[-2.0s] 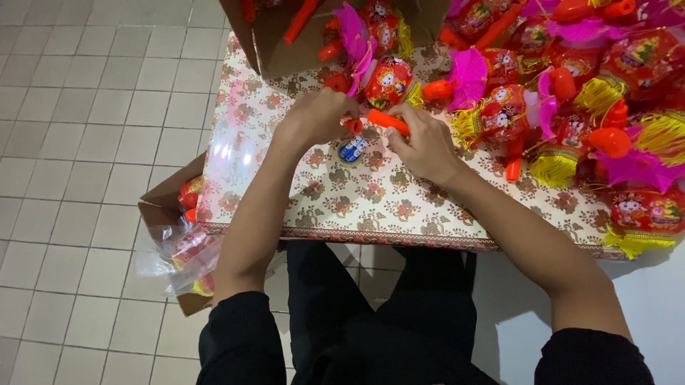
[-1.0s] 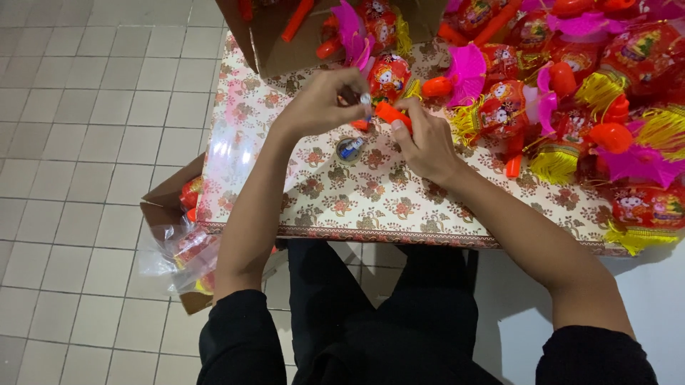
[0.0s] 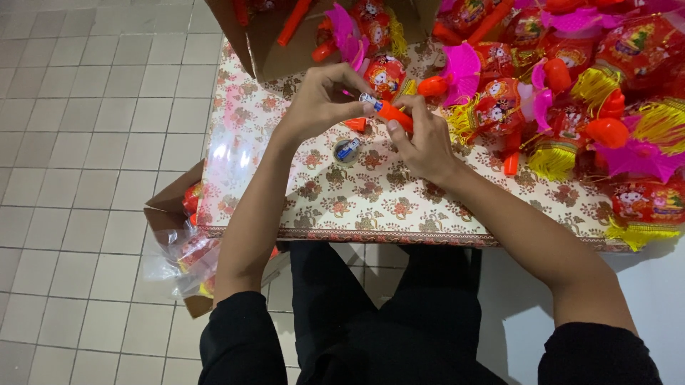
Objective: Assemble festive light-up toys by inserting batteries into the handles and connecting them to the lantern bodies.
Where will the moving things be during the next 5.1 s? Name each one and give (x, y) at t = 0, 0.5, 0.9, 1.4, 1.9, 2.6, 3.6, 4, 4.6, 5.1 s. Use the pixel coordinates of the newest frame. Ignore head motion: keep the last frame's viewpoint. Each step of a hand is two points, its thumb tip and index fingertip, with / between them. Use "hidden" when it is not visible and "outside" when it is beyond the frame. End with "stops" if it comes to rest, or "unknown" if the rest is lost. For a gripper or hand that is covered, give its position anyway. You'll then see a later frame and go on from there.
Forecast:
orange handle tube: (397, 115) (392, 115) (363, 98) (358, 91) (366, 113) (383, 117) (390, 113) stops
blue and white battery: (347, 150) (347, 150) (347, 150) (347, 148) (391, 109) (381, 88) hidden hidden hidden hidden
small orange handle cap: (355, 124) (355, 124) (355, 124) (355, 124) (355, 124) (355, 124) (359, 110) (351, 109) (358, 110) (361, 112)
left hand: (377, 108)/(369, 97) (386, 118)/(387, 101) (359, 79)/(362, 68) (366, 98)/(373, 89) (376, 129)/(378, 118) (386, 107)/(388, 103) (357, 119)/(358, 112) (357, 119)/(363, 105) (362, 115)/(366, 110) (365, 114)/(371, 110)
right hand: (392, 120)/(397, 107) (388, 126)/(392, 110) (389, 127)/(384, 113) (363, 144)/(353, 141) (403, 107)/(398, 98) (385, 119)/(401, 89) (397, 118)/(392, 120) (397, 123)/(393, 107) stops

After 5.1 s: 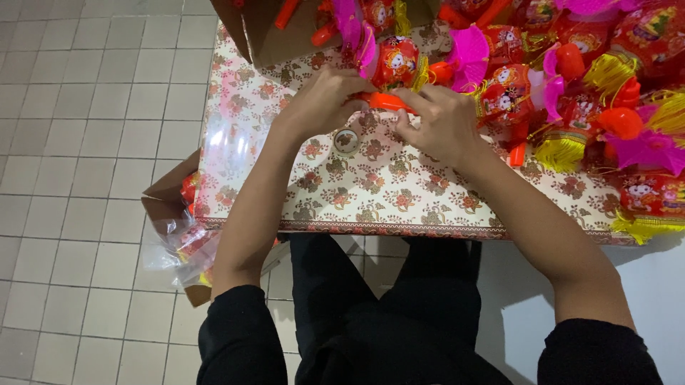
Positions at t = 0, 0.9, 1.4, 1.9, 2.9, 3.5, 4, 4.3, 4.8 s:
small orange handle cap: (364, 98) (367, 90) (365, 88) (361, 92) (365, 91) (365, 92) (361, 87) stops
left hand: (367, 101)/(374, 96) (373, 94)/(380, 91) (373, 102)/(381, 87) (371, 93)/(375, 96) (371, 103)/(380, 88) (371, 102)/(381, 89) (367, 94)/(374, 83) stops
right hand: (404, 106)/(394, 91) (403, 96)/(403, 85) (394, 106)/(397, 86) (389, 106)/(394, 96) (393, 113)/(397, 91) (396, 104)/(396, 92) (398, 102)/(399, 79) stops

